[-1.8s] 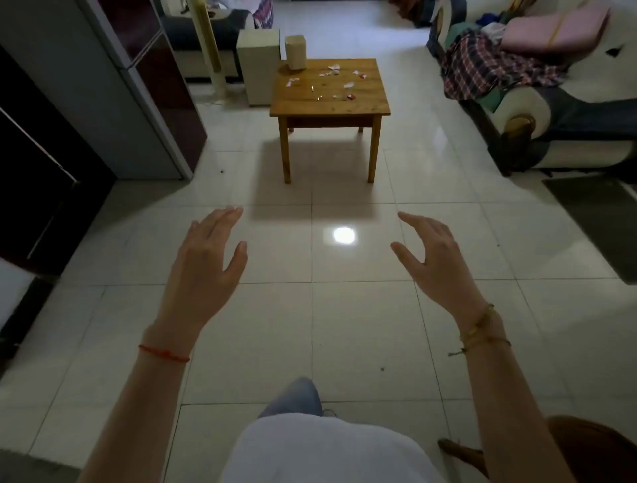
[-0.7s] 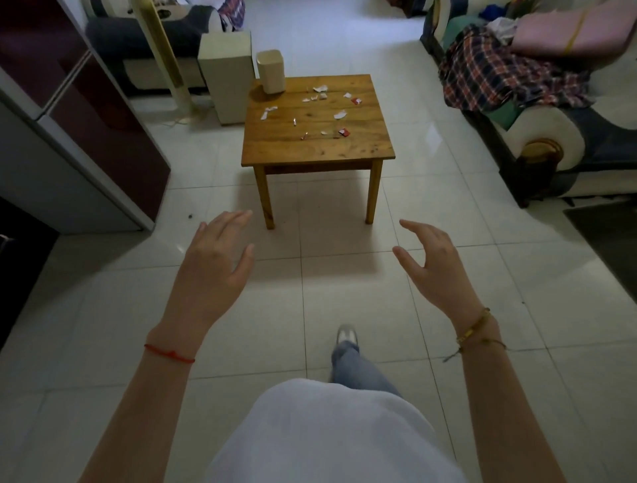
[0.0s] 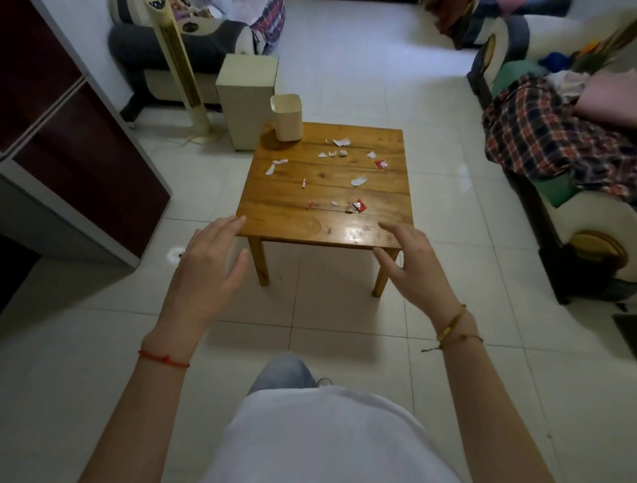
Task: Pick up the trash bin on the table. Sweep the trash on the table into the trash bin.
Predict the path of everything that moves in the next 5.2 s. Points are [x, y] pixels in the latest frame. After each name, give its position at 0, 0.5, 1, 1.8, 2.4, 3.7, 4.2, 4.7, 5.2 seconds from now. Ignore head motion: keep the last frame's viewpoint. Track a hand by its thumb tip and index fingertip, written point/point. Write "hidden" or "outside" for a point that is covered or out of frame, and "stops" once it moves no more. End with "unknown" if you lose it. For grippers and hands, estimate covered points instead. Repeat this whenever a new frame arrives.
small cream trash bin: [287, 118] [287, 118] [287, 118] [287, 118] [286, 116] [304, 194] [316, 226] [332, 253] [327, 266]
left hand: [244, 251]/[242, 218] [242, 141]/[242, 120] [243, 85]/[244, 70] [273, 99]/[268, 104] [275, 111]/[272, 103] [293, 186]/[286, 184] [304, 221]/[304, 223] [316, 246]/[316, 244] [312, 260]/[311, 257]
right hand: [376, 250]/[380, 225] [342, 152]/[347, 140] [322, 103]/[328, 95] [321, 105]/[324, 100] [318, 123]/[322, 120] [344, 186]/[347, 179] [355, 203]/[358, 196] [354, 207]/[357, 197] [346, 216]/[350, 206]

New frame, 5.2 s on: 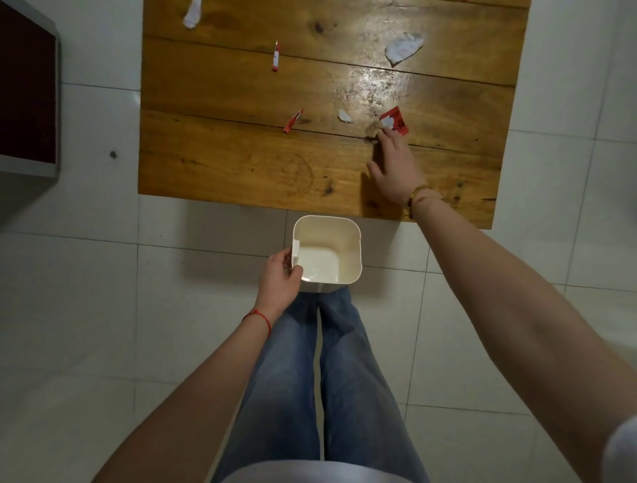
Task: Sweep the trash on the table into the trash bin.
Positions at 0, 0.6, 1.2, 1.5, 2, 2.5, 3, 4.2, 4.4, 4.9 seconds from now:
small cream trash bin: [326, 252] [315, 249] [316, 246] [305, 247] [305, 241] [304, 248] [335, 275] outside outside outside
red square wrapper: [393, 121] [330, 224] [303, 244] [298, 243] [293, 240] [292, 249] [312, 264] outside outside outside
thin red wrapper strip: [293, 121] [293, 121] [293, 121] [293, 121] [298, 192] [303, 260] [335, 272] outside outside outside
left hand: [296, 266]/[296, 251] [291, 261]/[291, 248] [289, 258]/[285, 244] [283, 257]/[281, 245] [282, 258]/[274, 244] [281, 270]/[272, 254] [293, 288]/[285, 260] outside outside outside
right hand: [369, 161]/[381, 131] [326, 252]/[322, 232] [330, 146]/[338, 114] [311, 233]/[301, 211] [294, 144]/[291, 111] [315, 259]/[307, 240] [400, 286]/[400, 261] outside outside outside

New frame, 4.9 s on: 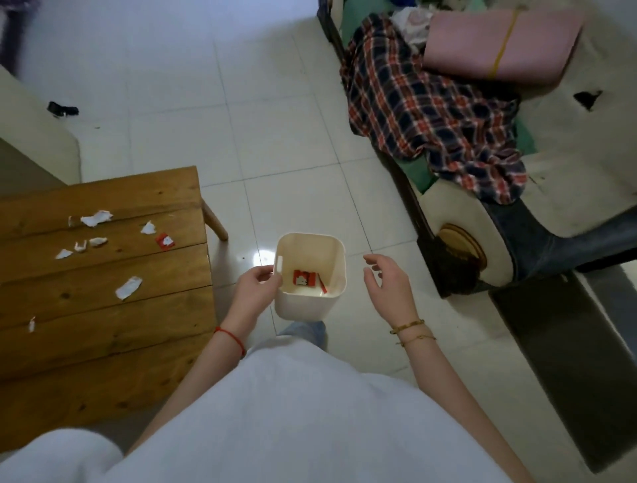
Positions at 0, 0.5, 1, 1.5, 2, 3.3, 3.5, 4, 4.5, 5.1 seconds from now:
small cream trash bin: [311, 275] [267, 194] [225, 192] [225, 214] [230, 234] [227, 237] [226, 236] [228, 246] [225, 255] [229, 246]
red square wrapper: [305, 279] [262, 198] [223, 198] [226, 222] [229, 242] hidden hidden hidden hidden hidden
red square wrapper: [165, 241] [165, 241] [165, 241] [165, 241] [161, 240] [223, 250] [232, 251] [232, 259] [231, 270] [236, 262]
thin red wrapper strip: [322, 284] [280, 202] [234, 188] [228, 208] [230, 231] [226, 233] [225, 233] [224, 243] [223, 253] [227, 228]
flat white paper piece: [128, 288] [128, 288] [128, 288] [128, 288] [128, 288] [128, 288] [128, 288] [128, 288] [121, 287] [178, 249]
triangular white paper scrap: [148, 228] [148, 228] [148, 228] [148, 228] [148, 228] [231, 246] hidden hidden hidden hidden
left hand: [281, 273]/[275, 266] [245, 204]/[235, 203] [223, 212]/[208, 220] [235, 230]/[225, 239] [240, 246]/[233, 253] [233, 244]/[226, 251] [234, 247]/[228, 255] [234, 254]/[229, 262] [235, 265]/[229, 274] [239, 255]/[233, 262]
right hand: [367, 268]/[365, 257] [302, 161]/[297, 156] [231, 141]/[221, 142] [188, 178]/[179, 181] [171, 226]/[152, 232] [216, 223]/[200, 233] [180, 212]/[161, 209] [213, 238]/[197, 249] [150, 271]/[128, 278] [232, 234]/[220, 242]

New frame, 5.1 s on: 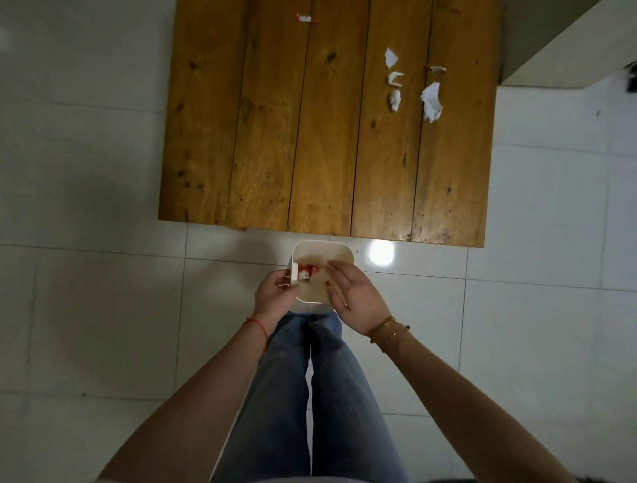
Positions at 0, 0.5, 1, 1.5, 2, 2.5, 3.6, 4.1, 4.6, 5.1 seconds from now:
small cream trash bin: [320, 275] [346, 315] [433, 346] outside outside outside outside [543, 108] [523, 119] [520, 106]
red square wrapper: [307, 272] [329, 321] [423, 355] outside outside outside outside [559, 111] [531, 118] [527, 109]
thin red wrapper strip: [336, 289] [357, 331] [441, 370] outside outside outside outside [550, 104] hidden hidden
flat white paper piece: [328, 213] [346, 322] [436, 358] outside outside outside hidden hidden hidden hidden
large crumpled white paper: [431, 102] [431, 102] [431, 102] [431, 102] [431, 102] [431, 102] [431, 102] [427, 104] [498, 133] hidden
red and white wrapper strip: [435, 68] [435, 68] [435, 68] [435, 68] [435, 68] [435, 68] [435, 68] [435, 68] [435, 68] [438, 80]
left hand: [299, 288]/[296, 274] [312, 318]/[318, 315] [397, 342]/[399, 328] [632, 347]/[623, 326] outside outside outside [561, 127]/[537, 140] [531, 130]/[514, 141] [531, 124]/[514, 133]
right hand: [330, 289]/[327, 266] [403, 333]/[409, 305] [519, 396]/[524, 363] outside outside outside outside [479, 73]/[450, 77] [539, 101]/[513, 116] [481, 77]/[452, 79]

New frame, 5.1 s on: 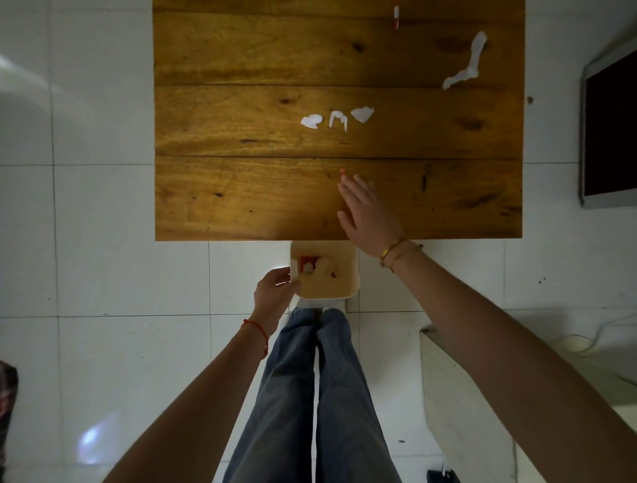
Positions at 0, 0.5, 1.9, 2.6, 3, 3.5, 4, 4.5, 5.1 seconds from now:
small cream trash bin: [324, 273] [322, 270] [315, 266] [317, 292] [350, 325] [496, 381] outside outside outside
red square wrapper: [308, 265] [306, 262] [296, 257] [303, 289] [327, 311] [477, 356] outside outside outside
left hand: [301, 284]/[296, 272] [299, 282]/[296, 269] [292, 272]/[288, 264] [297, 305]/[291, 294] [308, 345]/[301, 320] [428, 392]/[441, 364] outside outside outside
right hand: [341, 209]/[341, 183] [343, 193]/[340, 166] [308, 146]/[308, 118] [331, 302]/[327, 275] [411, 345]/[418, 309] [576, 408]/[589, 368] outside outside outside

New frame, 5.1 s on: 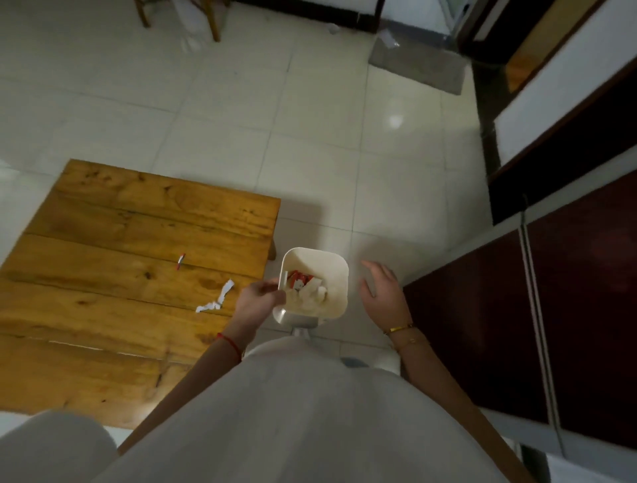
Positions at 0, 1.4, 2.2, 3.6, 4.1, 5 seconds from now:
small cream trash bin: [312, 286] [288, 294] [278, 311] [281, 289] [276, 280] [111, 318]
red square wrapper: [298, 280] [281, 305] [273, 319] [277, 300] [269, 293] [95, 333]
long twisted white tissue: [218, 300] [218, 300] [256, 305] hidden hidden hidden
left hand: [283, 298]/[287, 286] [294, 314]/[287, 318] [284, 324]/[278, 328] [290, 305]/[283, 307] [286, 301]/[277, 303] [111, 346]/[103, 348]
right hand: [363, 279]/[364, 263] [241, 275]/[229, 276] [277, 304]/[261, 310] [284, 279]/[268, 279] [284, 258]/[287, 263] [129, 291]/[130, 295]

